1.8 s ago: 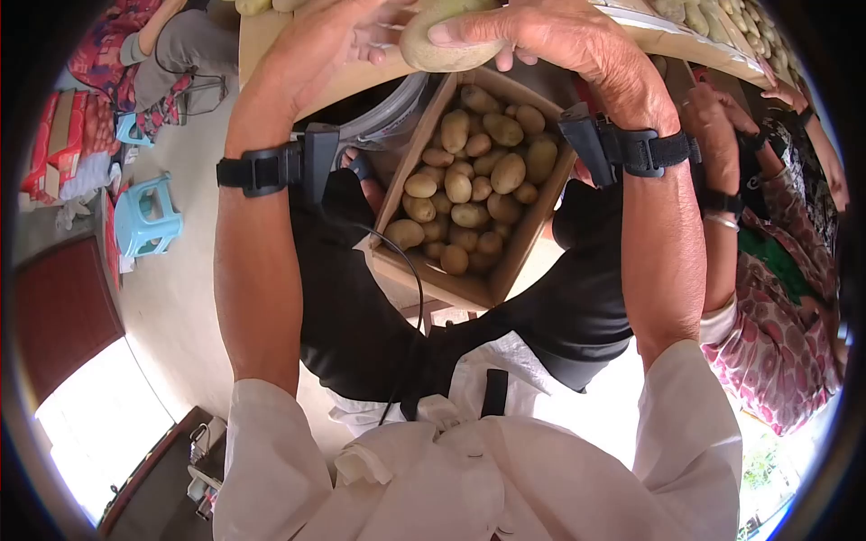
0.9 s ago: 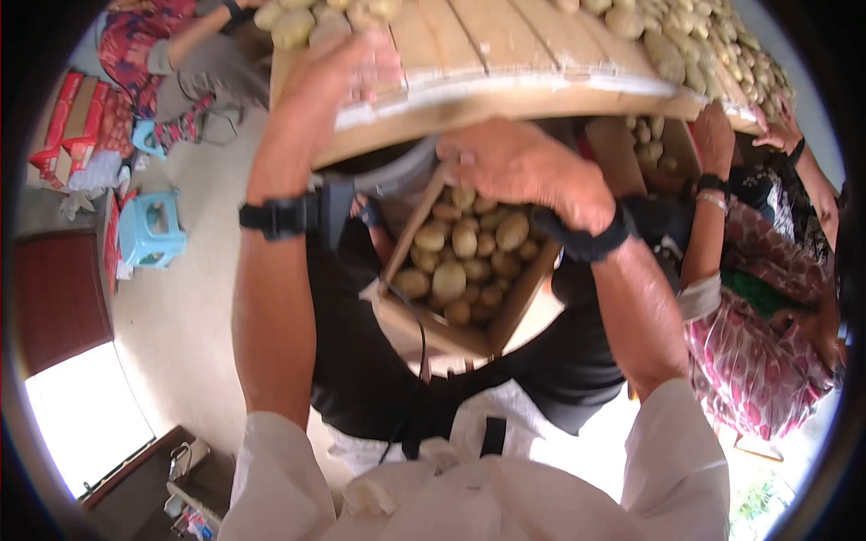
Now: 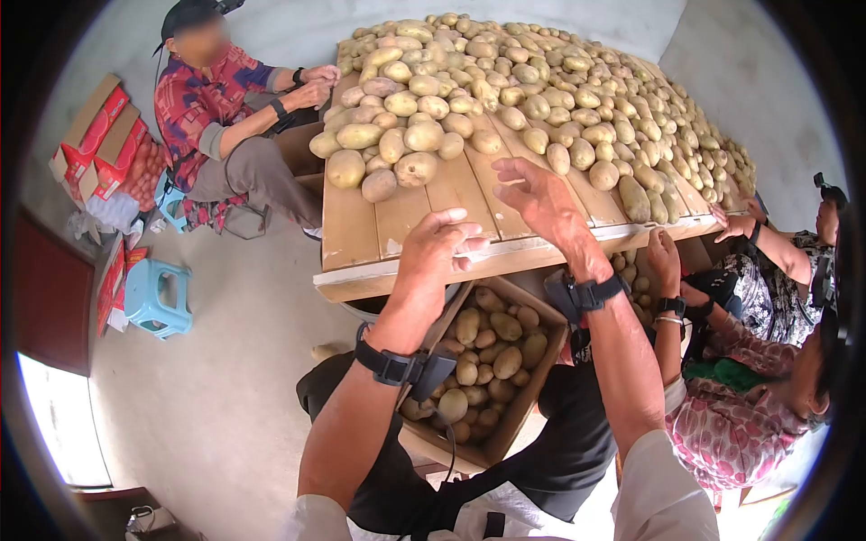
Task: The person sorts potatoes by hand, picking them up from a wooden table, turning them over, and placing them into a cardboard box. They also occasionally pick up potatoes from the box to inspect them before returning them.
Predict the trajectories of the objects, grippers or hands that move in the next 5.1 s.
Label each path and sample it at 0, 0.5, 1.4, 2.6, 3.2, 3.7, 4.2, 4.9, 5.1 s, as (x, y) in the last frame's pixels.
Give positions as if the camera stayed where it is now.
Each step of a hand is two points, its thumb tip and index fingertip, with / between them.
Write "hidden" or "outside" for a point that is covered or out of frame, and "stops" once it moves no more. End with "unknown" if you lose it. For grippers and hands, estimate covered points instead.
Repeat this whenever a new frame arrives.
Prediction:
small brownish potato: hidden (417, 134) (417, 156) (486, 227) (493, 247) (495, 297) hidden hidden hidden
oblong yellow potato: hidden hidden (442, 189) (427, 220) (434, 209) (427, 199) (460, 217) (493, 332) (488, 327)
left hand: (464, 224)/(465, 216) (445, 226)/(451, 216) (401, 215)/(403, 207) (441, 230)/(432, 204) (459, 243)/(444, 209) (461, 243)/(451, 221) (491, 277)/(480, 239) (441, 265)/(444, 236) (409, 240)/(412, 219)
right hand: (501, 192)/(500, 170) (406, 144)/(410, 116) (405, 168)/(421, 144) (497, 245)/(489, 207) (502, 263)/(496, 229) (498, 318)/(489, 288) (503, 280)/(499, 263) (488, 335)/(495, 331) (489, 309)/(497, 315)

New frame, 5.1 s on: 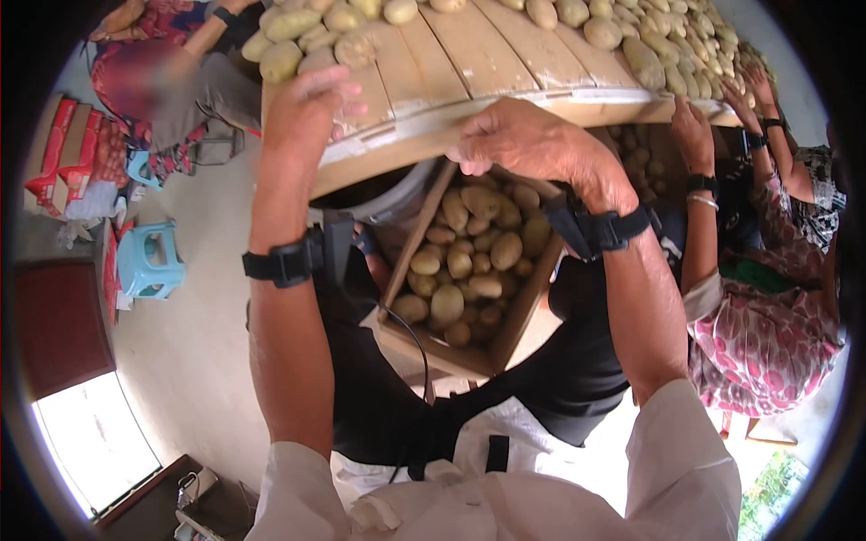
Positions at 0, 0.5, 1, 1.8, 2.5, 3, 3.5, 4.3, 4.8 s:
round blemished potato: (357, 47) (358, 53) (389, 60) (445, 92) (450, 87) (464, 172) (496, 312) stops
left hand: (340, 91)/(347, 72) (350, 53)/(333, 31) (393, 64)/(375, 36) (431, 64)/(435, 62) (416, 43)/(424, 60) (372, 34)/(387, 52) (353, 37)/(362, 57) (404, 69)/(407, 81) (425, 86)/(428, 93)
right hand: (454, 155)/(472, 167) (455, 143)/(459, 146) (478, 126)/(477, 125) (467, 114)/(458, 61) (448, 113)/(448, 74) (456, 215)/(451, 162) (497, 235)/(498, 208) outside outside

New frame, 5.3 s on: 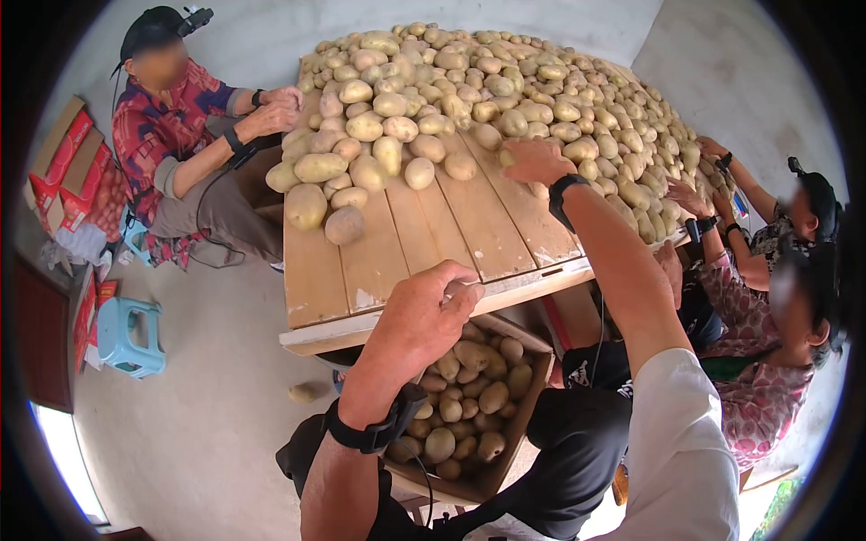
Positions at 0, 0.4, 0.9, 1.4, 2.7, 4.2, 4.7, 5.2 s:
small yellow potato: (509, 157) (503, 166) (494, 183) (456, 227) (476, 268) hidden hidden (515, 362)
left hand: (473, 291)/(468, 284) (480, 293)/(473, 284) (468, 295)/(465, 285) (422, 274)/(406, 260) (467, 274)/(457, 234) (481, 254)/(463, 240) (497, 279)/(481, 277) (505, 353)/(499, 336)
right hand: (509, 175)/(510, 148) (504, 182)/(503, 155) (498, 195)/(497, 171) (441, 257)/(442, 211) (521, 299)/(516, 265) (479, 399)/(479, 391) (523, 306)/(515, 298) (546, 280)/(540, 284)

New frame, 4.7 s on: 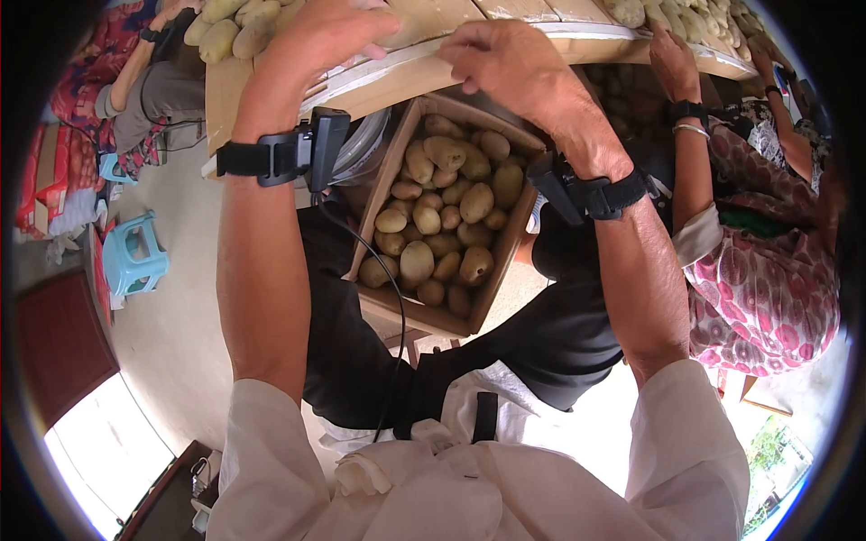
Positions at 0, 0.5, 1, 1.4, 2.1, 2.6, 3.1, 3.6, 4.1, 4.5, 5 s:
small yellow potato: hidden (417, 115) (440, 213) (477, 234) stops
left hand: (400, 19)/(386, 27) (425, 109)/(428, 96) (458, 204)/(457, 188) (481, 161)/(457, 162) unknown
right hand: (451, 52)/(450, 52) (470, 9)/(470, 20) outside/(444, 2) (441, 14)/(438, 17) (442, 30)/(431, 32) (449, 38)/(437, 39) (444, 35)/(434, 36) (438, 34)/(429, 35) (433, 33)/(424, 34) (437, 24)/(423, 26) (421, 33)/(416, 33)

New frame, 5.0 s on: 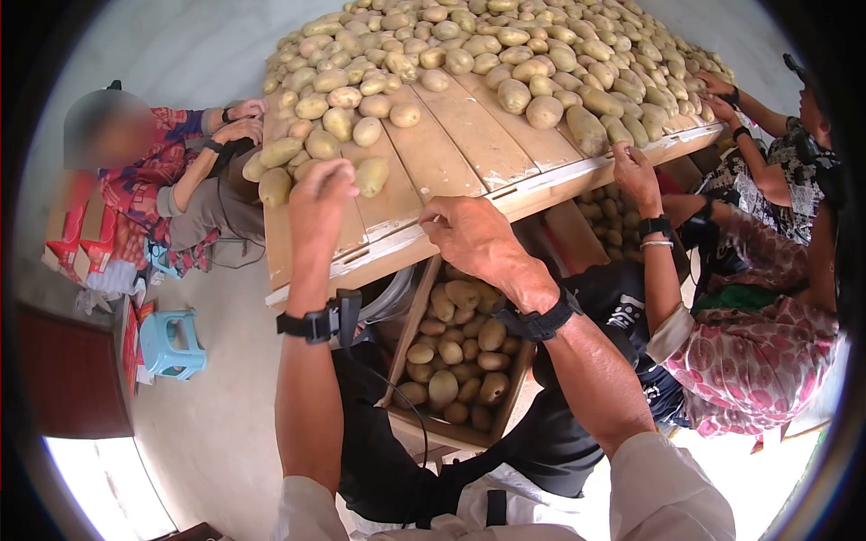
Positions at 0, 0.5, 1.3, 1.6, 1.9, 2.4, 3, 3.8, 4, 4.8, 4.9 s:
oval yellow-green potato: (371, 176) (370, 174) (409, 194) (425, 222) (424, 234) (437, 337) (437, 337) hidden hidden hidden hidden
left hand: (345, 168)/(348, 163) (377, 185)/(361, 158) (368, 156)/(402, 188) (391, 172)/(409, 211) (395, 185)/(408, 221) (368, 200)/(373, 204) (383, 218)/(383, 232) (413, 238)/(401, 242) (418, 250)/(402, 245) (414, 248)/(405, 239) (411, 249)/(403, 239)
right hand: (432, 226)/(429, 222) (444, 230)/(441, 228) (433, 206)/(436, 169) (419, 239)/(414, 197) (413, 233)/(407, 215) (441, 301)/(436, 276) (433, 228)/(434, 211) (397, 80)/(396, 70) (397, 78)/(396, 65) (362, 82)/(368, 68) (362, 83)/(370, 68)

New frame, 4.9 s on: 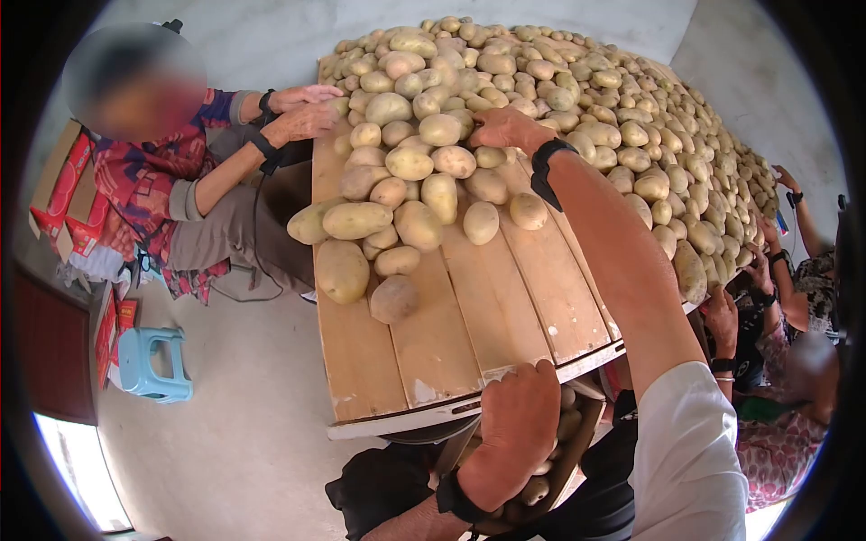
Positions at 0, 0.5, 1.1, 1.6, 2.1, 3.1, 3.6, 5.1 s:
pale oval potato: (480, 222) (480, 222) (480, 222) (470, 261) (490, 315) stops
round tan potato: (528, 211) (528, 211) (528, 211) (557, 253) (567, 287) (574, 276) (574, 276) (577, 339)
tapered tan potato: (486, 185) (486, 185) (486, 185) (514, 241) (533, 290) (537, 282) stops
stubby yellow potato: hidden hidden hidden (487, 221) (487, 282) (495, 276) stops
left hand: (538, 397)/(537, 388) (539, 397)/(538, 388) (544, 393)/(538, 388) (552, 391)/(535, 383) (555, 383)/(534, 373) (549, 380)/(534, 369) (552, 385)/(534, 374) (573, 365)/(550, 346)
right hand: (470, 141)/(474, 120) (470, 151)/(477, 123) (475, 153)/(482, 141) (492, 201)/(485, 172) (486, 263)/(490, 228) (561, 156)/(566, 132) (547, 168)/(542, 138) (589, 277)/(601, 235)

